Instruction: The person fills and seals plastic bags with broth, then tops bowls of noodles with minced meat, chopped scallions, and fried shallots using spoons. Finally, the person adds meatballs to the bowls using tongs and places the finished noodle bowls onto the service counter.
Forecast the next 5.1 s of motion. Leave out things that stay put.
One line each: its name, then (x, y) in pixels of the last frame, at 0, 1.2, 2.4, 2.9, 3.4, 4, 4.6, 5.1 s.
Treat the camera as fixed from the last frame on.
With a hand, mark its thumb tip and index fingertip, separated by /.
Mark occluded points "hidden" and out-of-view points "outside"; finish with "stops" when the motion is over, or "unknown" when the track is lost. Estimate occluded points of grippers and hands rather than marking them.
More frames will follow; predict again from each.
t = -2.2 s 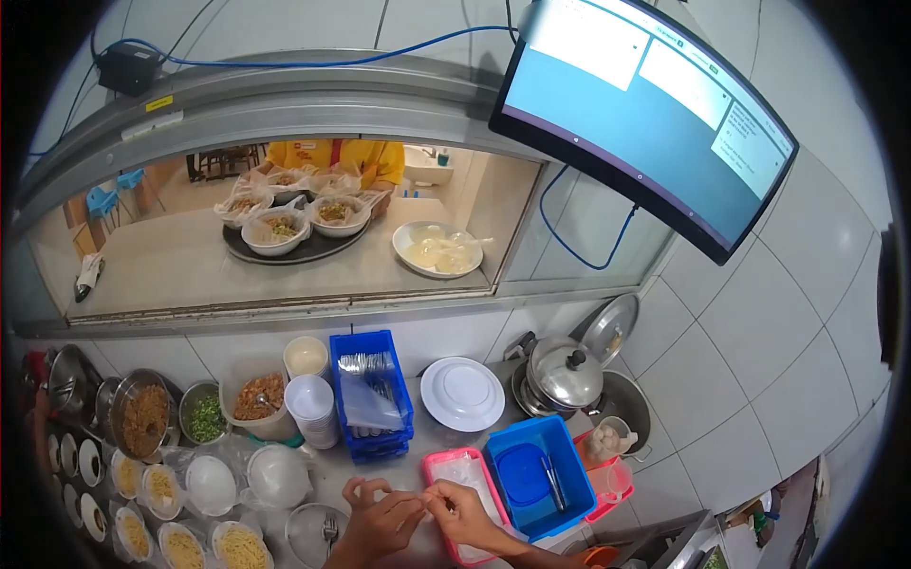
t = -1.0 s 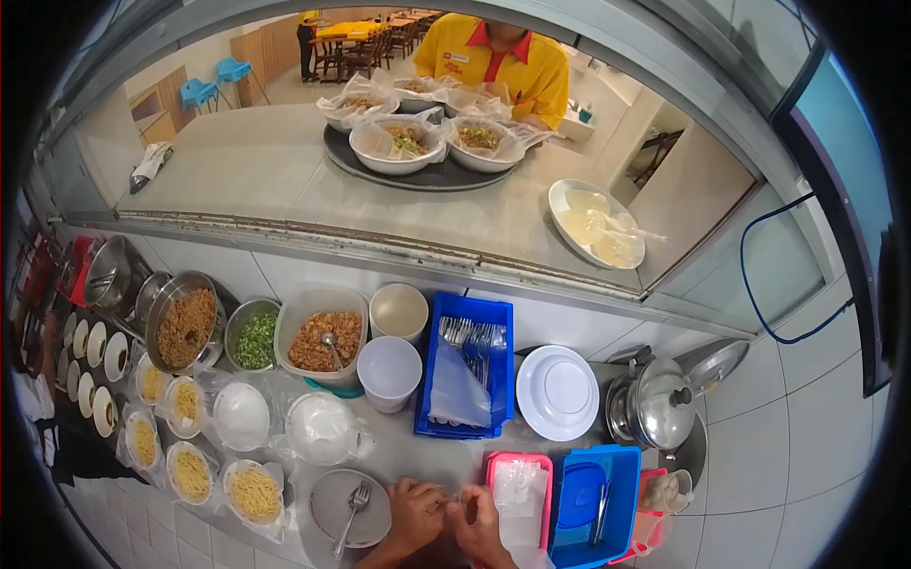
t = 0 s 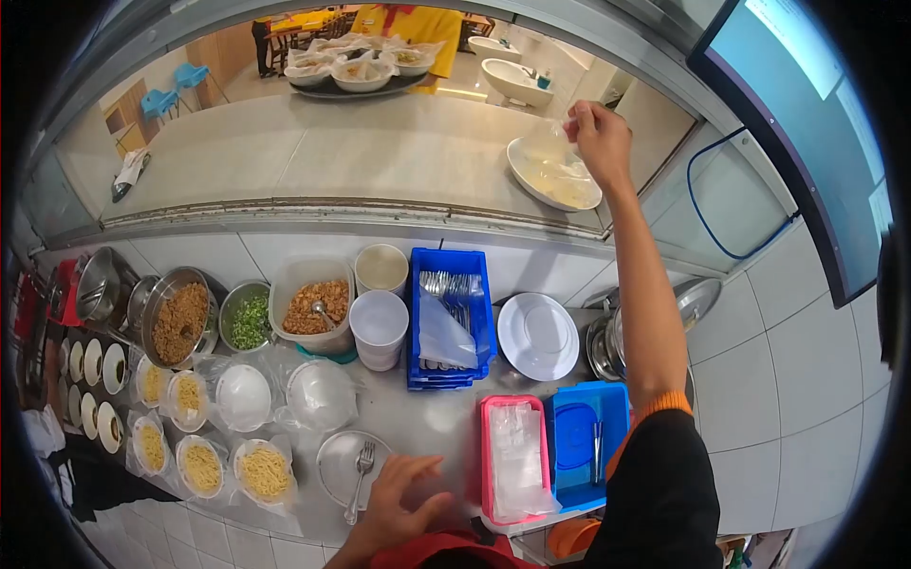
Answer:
metal meat-serving spoon: hidden (173, 352) hidden (162, 344) (184, 314) (179, 336) (176, 320) (171, 297)
left hand: (451, 500)/(439, 456) outside (150, 347)/(152, 340) stops
right hand: (578, 105)/(571, 116) outside (185, 344)/(188, 331) (175, 342)/(170, 338) (195, 322)/(198, 321) (186, 346)/(190, 343) (192, 317)/(184, 316) (181, 310)/(183, 309)

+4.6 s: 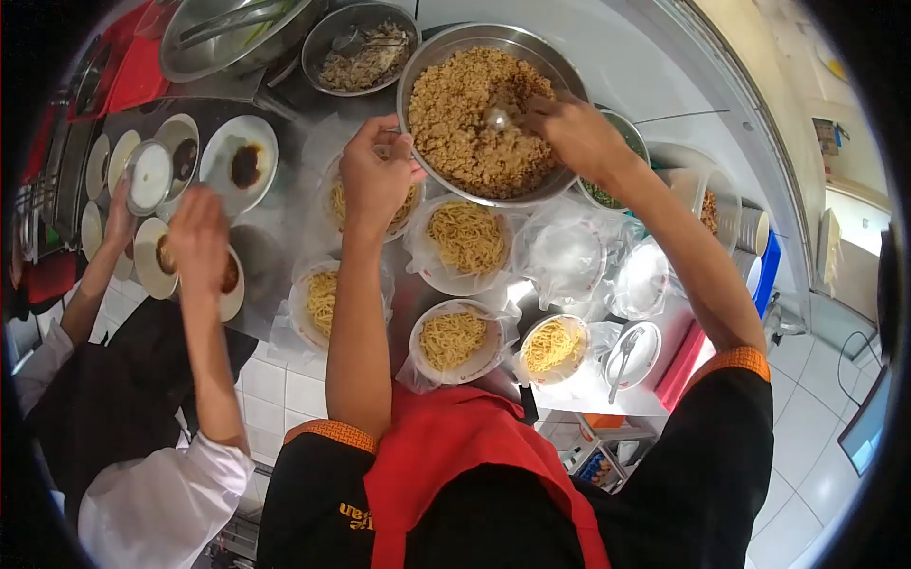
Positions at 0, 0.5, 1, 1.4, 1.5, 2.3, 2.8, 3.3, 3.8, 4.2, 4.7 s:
metal meat-serving spoon: (510, 118) (517, 77) (516, 122) (522, 126) (523, 127) (385, 202) (477, 144) (496, 134) (447, 171) (375, 211) (480, 142)
left hand: (410, 136)/(406, 122) (408, 136)/(406, 123) (418, 187)/(397, 153) (413, 379)/(402, 349) (382, 385)/(369, 359) (293, 415)/(287, 404) (333, 422)/(328, 413) (348, 423)/(348, 416) (348, 412)/(351, 406) (347, 416)/(349, 407) (370, 417)/(375, 408)
right hand: (557, 134)/(528, 119) (536, 111)/(535, 109) (537, 135)/(524, 138) (540, 143)/(531, 142) (542, 138)/(534, 139) (417, 230)/(404, 218) (505, 175)/(500, 163) (517, 147)/(513, 150) (476, 185)/(467, 182) (409, 232)/(401, 228) (508, 161)/(506, 152)

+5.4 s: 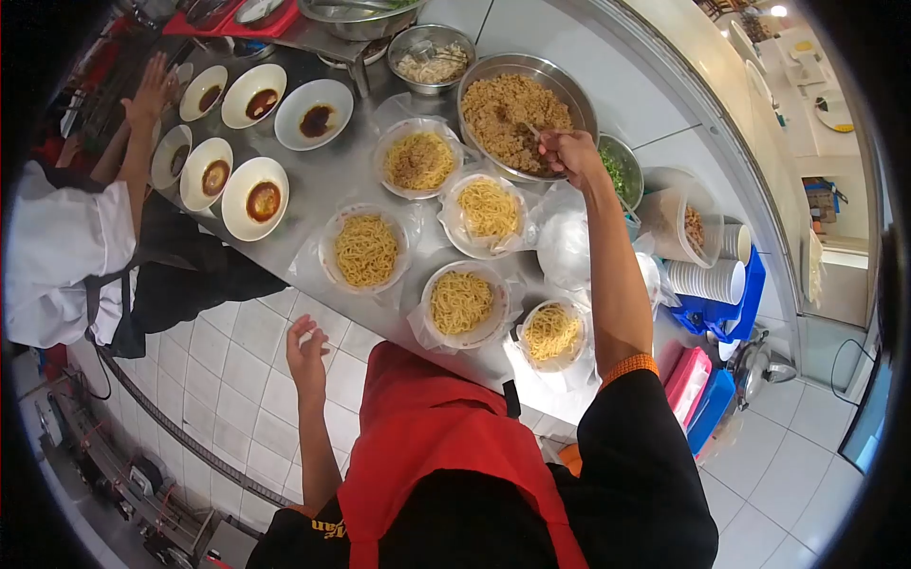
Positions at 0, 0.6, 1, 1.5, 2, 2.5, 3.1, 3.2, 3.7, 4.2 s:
metal meat-serving spoon: (530, 128) (426, 188) (385, 240) (515, 129) (529, 126) (416, 212) (382, 247) (395, 225) (519, 130) (537, 127)
left hand: (320, 333)/(313, 319) (321, 311)/(302, 303) (255, 335)/(265, 324) outside (171, 492)/(230, 486) (388, 402)/(378, 390) (374, 394)/(372, 388) (373, 396)/(374, 392) (369, 411)/(358, 414) (367, 391)/(366, 396)
right hand: (543, 139)/(539, 138) (455, 212)/(443, 209) (412, 252)/(405, 248) (524, 135)/(533, 134) (543, 138)/(536, 136) (449, 233)/(437, 227) (409, 252)/(402, 248) (427, 240)/(416, 237) (525, 139)/(527, 137) (561, 145)/(556, 146)

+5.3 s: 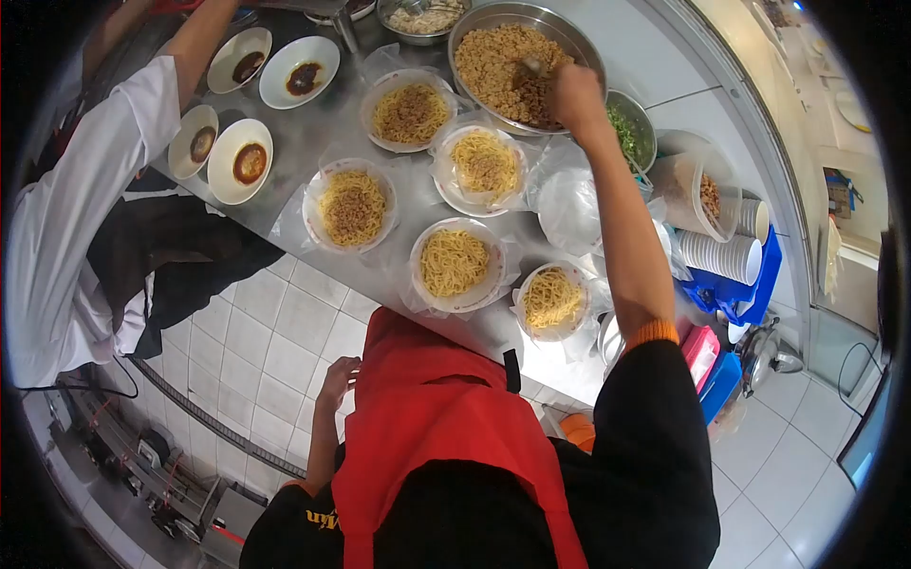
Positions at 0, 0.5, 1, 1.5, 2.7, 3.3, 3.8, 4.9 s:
metal meat-serving spoon: (539, 70) (545, 79) (513, 170) (511, 145) (560, 134) (474, 272) (530, 78) (543, 82)
left hand: (356, 360)/(360, 363) (357, 364)/(361, 364) (406, 264)/(402, 283) (467, 206)/(463, 220) (386, 308)/(387, 302) (385, 293)/(399, 290) (349, 345)/(354, 342) (351, 366)/(355, 364)
right hand: (548, 80)/(555, 78) (561, 86)/(555, 85) (536, 191)/(530, 183) (538, 175)/(535, 171) (584, 155)/(578, 150) (499, 285)/(499, 282) (556, 80)/(555, 75) (565, 96)/(558, 95)

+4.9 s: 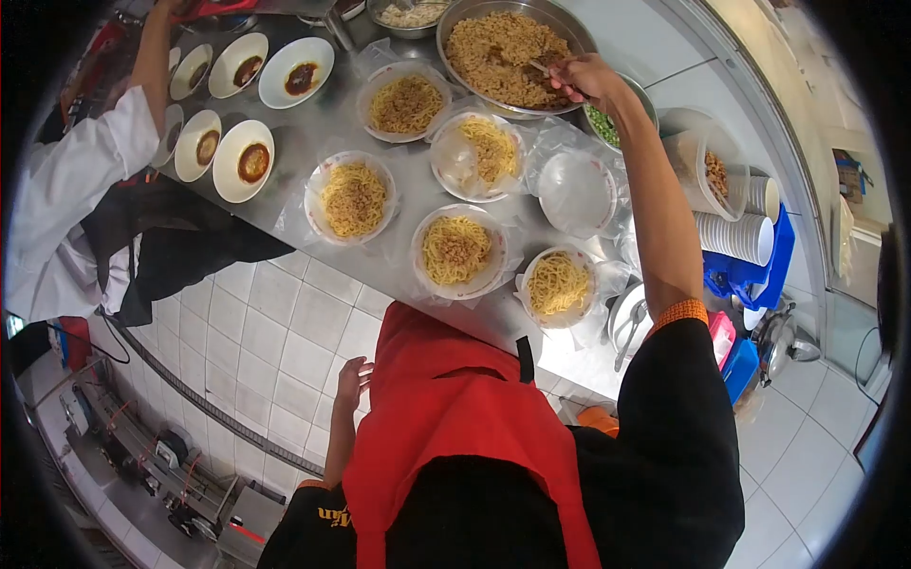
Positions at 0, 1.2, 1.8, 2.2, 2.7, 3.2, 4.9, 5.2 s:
metal meat-serving spoon: (535, 65) (481, 247) (542, 99) (511, 60) (529, 47) (611, 244) (528, 58) (550, 51)
left hand: (360, 359)/(365, 357) (366, 344)/(370, 343) (362, 352)/(367, 352) (362, 369)/(367, 365) (358, 359)/(363, 355) (358, 342)/(364, 340) (346, 345)/(352, 341) (227, 268)/(227, 263)
right hand: (559, 78)/(552, 77) (511, 262)/(507, 260) (571, 132)/(567, 137) (516, 67)/(521, 65) (548, 56)/(541, 58) (634, 272)/(633, 272) (544, 71)/(538, 69) (574, 75)/(565, 73)

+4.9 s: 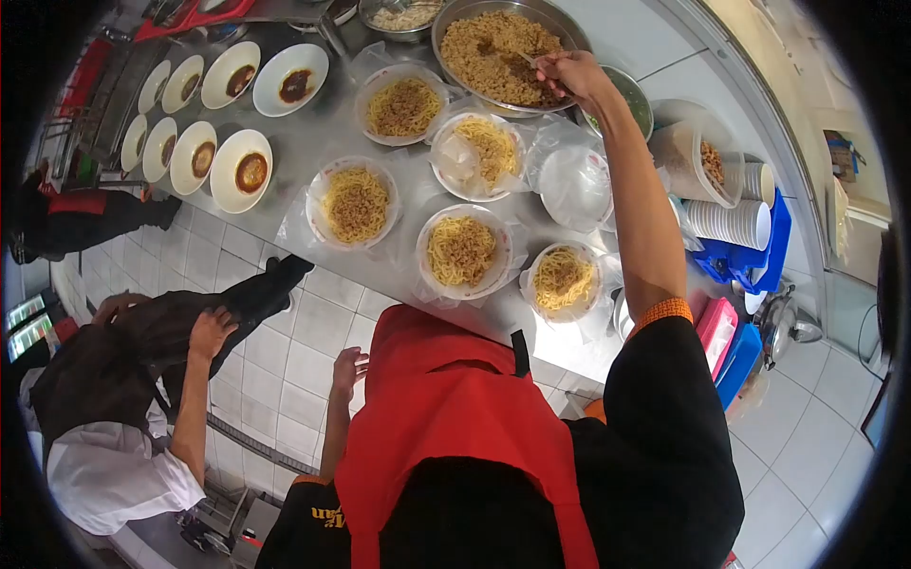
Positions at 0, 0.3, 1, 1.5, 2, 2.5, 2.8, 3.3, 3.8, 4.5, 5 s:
metal meat-serving spoon: (522, 55) (545, 48) (587, 287) (588, 152) (522, 73) stops
small steel bowl of chopped scallions: (621, 105) (621, 105) (621, 105) (621, 105) (621, 105) (627, 108) (648, 112) (583, 113) (329, 170) (349, 147) (289, 157)
metal scallion spoon: (633, 133) (633, 133) (633, 133) (633, 133) (629, 123) (624, 114) (640, 104) (588, 105) (514, 134) (372, 166) (412, 89)
left hand: (353, 351)/(359, 348) (227, 280)/(227, 276) (269, 249)/(279, 239) (390, 317)/(382, 333) (600, 148)/(582, 121) (615, 124)/(613, 120) (635, 132)/(630, 133) (559, 140)/(555, 139) (299, 228)/(299, 234) (343, 193)/(337, 211) (284, 196)/(286, 207)
right hand: (541, 68)/(534, 66) (572, 72)/(563, 70) (606, 320)/(608, 315) (632, 184)/(628, 184) (629, 128)/(630, 127) (634, 132)/(636, 130) (648, 126)/(650, 118) (609, 121)/(600, 116) (533, 147)/(529, 140) (388, 163)/(380, 155) (430, 97)/(424, 92)

